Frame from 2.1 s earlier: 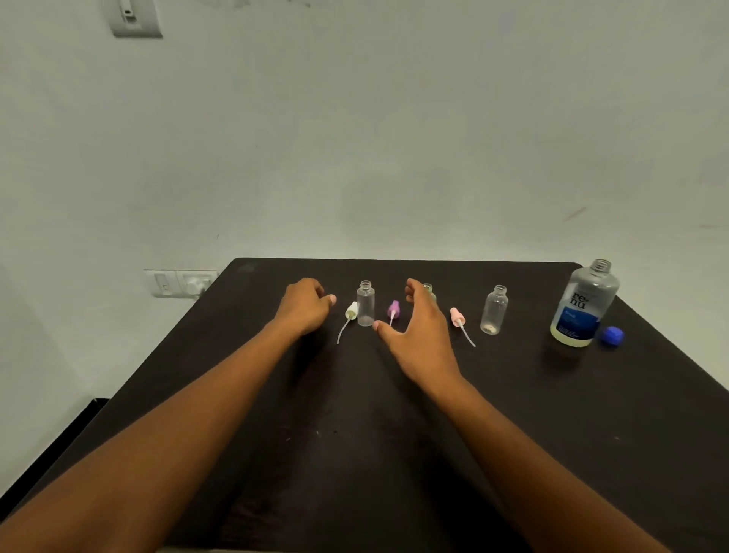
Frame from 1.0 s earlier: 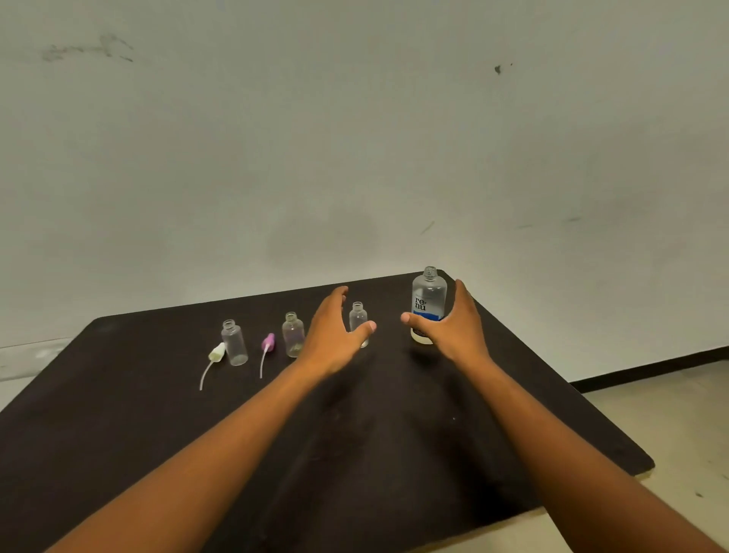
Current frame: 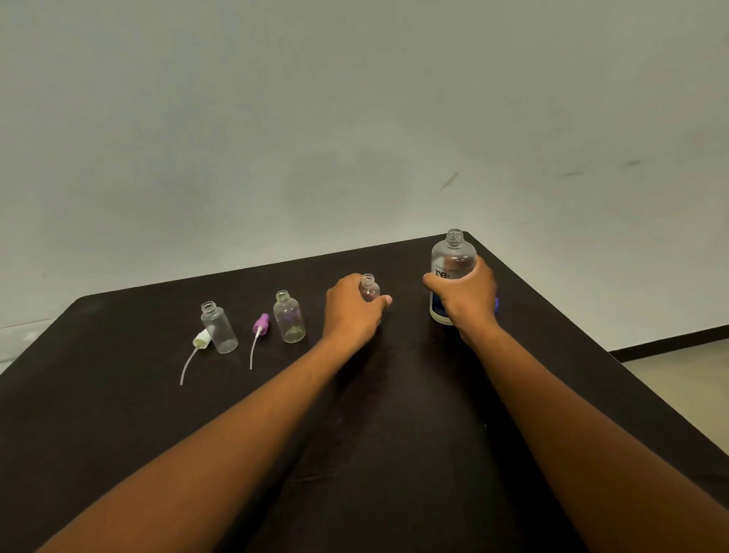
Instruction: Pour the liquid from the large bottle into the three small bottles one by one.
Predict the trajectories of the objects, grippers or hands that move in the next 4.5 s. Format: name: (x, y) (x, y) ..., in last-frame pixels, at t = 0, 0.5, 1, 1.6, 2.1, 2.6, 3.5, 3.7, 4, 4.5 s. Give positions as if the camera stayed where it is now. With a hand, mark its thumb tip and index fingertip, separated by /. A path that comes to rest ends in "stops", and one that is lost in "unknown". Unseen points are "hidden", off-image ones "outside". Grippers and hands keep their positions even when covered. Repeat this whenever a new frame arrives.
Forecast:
large clear bottle with blue label: (452, 277) (449, 294) (397, 334) (289, 357) (269, 360) (272, 356) (265, 342) (263, 343) (259, 339) (258, 339)
small clear bottle: (370, 295) (349, 311) (285, 356) (202, 392) (206, 391) (207, 394) (206, 396) (207, 395) (205, 395) (201, 397)
left hand: (388, 296)/(375, 294) (368, 313)/(355, 306) (307, 356)/(299, 344) (225, 395)/(231, 372) (227, 393)/(231, 368) (229, 396)/(229, 370) (228, 394)/(222, 372) (228, 394)/(220, 371) (228, 394)/(219, 365) (225, 396)/(220, 375)
right hand: (427, 277)/(448, 260) (423, 296)/(445, 274) (365, 346)/(380, 298) (292, 411)/(282, 330) (282, 411)/(259, 333) (298, 398)/(269, 335) (293, 373)/(258, 306) (292, 372)/(255, 307) (294, 367)/(254, 299) (292, 364)/(253, 297)

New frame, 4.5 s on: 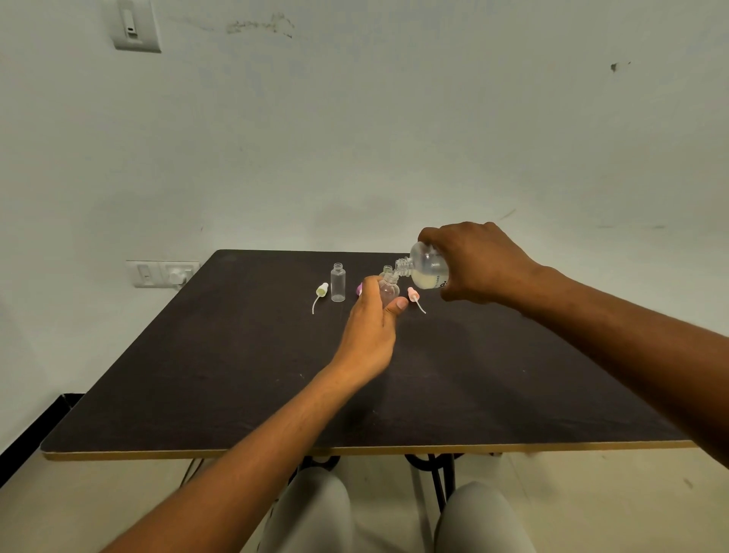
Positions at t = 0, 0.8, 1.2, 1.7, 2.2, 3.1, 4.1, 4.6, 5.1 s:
large clear bottle with blue label: (434, 266) (433, 266) (432, 266) (467, 285) (504, 297) (496, 291) (448, 284) (465, 283) (453, 270)
small clear bottle: (388, 294) (388, 295) (387, 292) (403, 285) (433, 278) (435, 294) stops
small rounded yellowish clear bottle: (390, 277) (390, 277) (390, 277) (390, 277) (390, 277) (390, 277) (391, 285) (403, 286) (404, 291)
left hand: (402, 296)/(392, 288) (401, 296)/(391, 290) (401, 293)/(392, 286) (416, 288)/(409, 280) (443, 282)/(434, 270) (444, 282)/(427, 256) (399, 286)/(391, 275) (415, 291)/(406, 270) (420, 297)/(409, 273)
right hand: (441, 285)/(425, 248) (445, 286)/(427, 251) (441, 293)/(427, 256) (441, 290)/(451, 258) (480, 298)/(494, 270) (473, 294)/(488, 265) (425, 287)/(439, 260) (443, 294)/(449, 262) (438, 301)/(439, 262)

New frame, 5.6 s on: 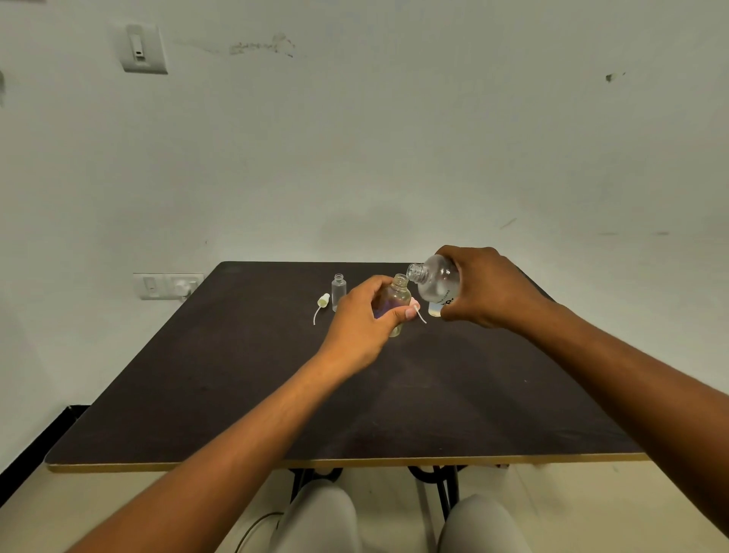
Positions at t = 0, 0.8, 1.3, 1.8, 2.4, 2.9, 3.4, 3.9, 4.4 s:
small rounded yellowish clear bottle: (395, 304) (397, 307) (396, 309) (393, 310) (393, 311) (394, 310) (395, 310) (398, 308) (402, 287)
left hand: (412, 309)/(401, 286) (413, 310)/(397, 283) (413, 313)/(397, 286) (411, 313)/(394, 287) (411, 314)/(393, 287) (410, 314)/(395, 290) (412, 313)/(397, 289) (413, 312)/(401, 291) (412, 292)/(401, 277)
right hand: (443, 311)/(437, 280) (451, 297)/(437, 259) (454, 293)/(437, 258) (452, 294)/(435, 260) (451, 293)/(434, 259) (452, 289)/(433, 257) (454, 285)/(434, 256) (451, 289)/(434, 262) (428, 298)/(432, 272)

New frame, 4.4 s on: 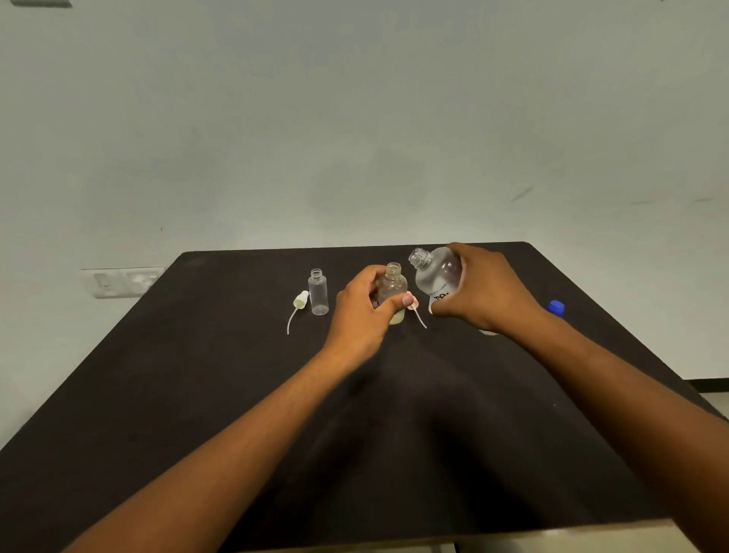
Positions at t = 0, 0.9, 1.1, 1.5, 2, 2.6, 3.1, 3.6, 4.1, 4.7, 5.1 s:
large clear bottle with blue label: (451, 282) (468, 288) (450, 303) (377, 310) (360, 307) (393, 309) (448, 293) (427, 269) (427, 267) (425, 255) (427, 250)
small slim clear bottle: (318, 292) (318, 292) (318, 292) (318, 292) (318, 292) (323, 303) (343, 304) (357, 301) (360, 306) stops
left hand: (408, 296)/(393, 275) (400, 301)/(380, 274) (383, 303)/(360, 272) (321, 301)/(297, 270) (331, 293)/(312, 273) (333, 295)/(333, 285) (357, 308)/(359, 300) (370, 306)/(373, 296) (374, 309)/(376, 300) (377, 305)/(375, 288) (379, 305)/(375, 284)
right hand: (429, 305)/(434, 270) (434, 293)/(455, 253) (414, 310)/(436, 267) (340, 317)/(364, 272) (330, 313)/(351, 275) (363, 315)/(384, 273) (411, 319)/(421, 262) (429, 317)/(414, 257) (435, 303)/(415, 248) (439, 285)/(416, 230) (444, 275)/(417, 226)

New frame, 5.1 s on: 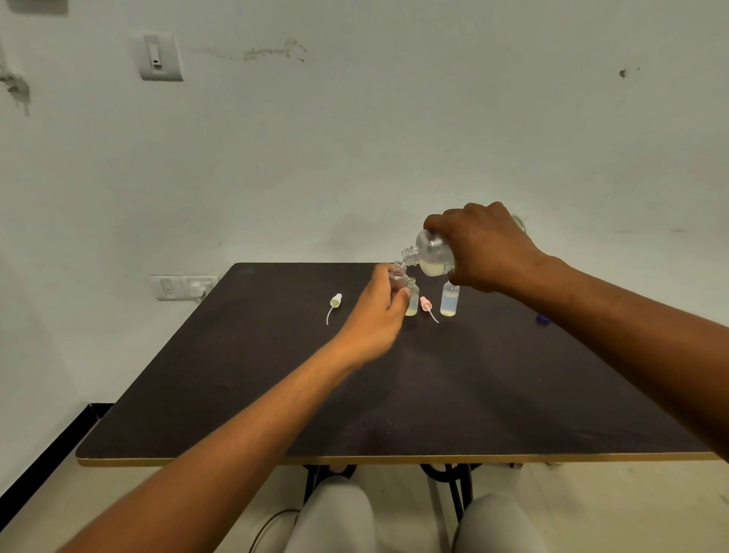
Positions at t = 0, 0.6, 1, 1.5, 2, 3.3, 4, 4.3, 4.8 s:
large clear bottle with blue label: (440, 251) (438, 249) (438, 248) (439, 249) (437, 250) (445, 292) (459, 301) (467, 301) (512, 297)
small slim clear bottle: (396, 284) (396, 284) (398, 283) (399, 284) (398, 285) (353, 290) stops
left hand: (408, 285)/(404, 273) (408, 284)/(405, 269) (409, 283)/(406, 272) (410, 284)/(406, 270) (408, 285)/(403, 269) (357, 290)/(356, 278) (358, 298)/(353, 282) (361, 295)/(346, 271) (433, 288)/(417, 258)
right hand: (451, 268)/(433, 235) (452, 264)/(432, 232) (453, 263)/(433, 229) (453, 263)/(433, 230) (452, 263)/(431, 233) (422, 300)/(430, 271) (439, 305)/(452, 276) (444, 305)/(459, 276) (485, 291)/(506, 270)

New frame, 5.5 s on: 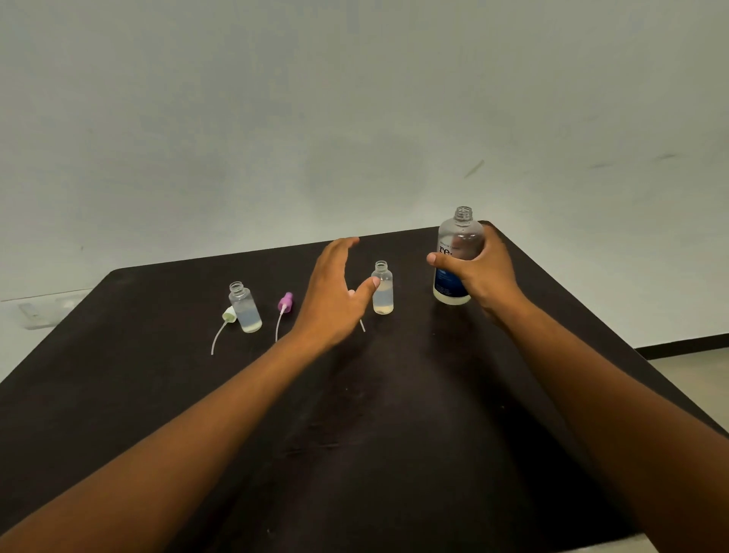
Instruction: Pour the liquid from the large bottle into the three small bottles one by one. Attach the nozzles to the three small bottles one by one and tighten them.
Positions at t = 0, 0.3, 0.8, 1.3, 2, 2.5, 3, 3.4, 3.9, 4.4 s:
small clear bottle: (383, 288) (383, 288) (383, 288) (383, 288) (384, 285) (397, 276) (393, 274) (359, 318) (280, 409) (255, 420)
light pink spray nozzle with tube: (355, 304) (355, 304) (355, 304) (355, 304) (355, 304) (350, 303) (360, 275) (309, 280) (184, 230) (197, 267)
left hand: (375, 277)/(355, 237) (368, 277)/(350, 237) (345, 290)/(325, 241) (337, 295)/(323, 243) (362, 292)/(362, 267) (350, 304)/(357, 292) (360, 281)/(368, 262) (313, 288)/(324, 257) (211, 246)/(198, 191) (222, 282)/(210, 233)
right hand: (427, 257)/(458, 230) (426, 261)/(457, 234) (427, 260)/(487, 208) (377, 286)/(413, 242) (371, 289)/(380, 267) (384, 281)/(393, 259) (376, 276)/(388, 252) (336, 323)/(349, 287) (247, 411)/(263, 358) (225, 415)/(234, 377)

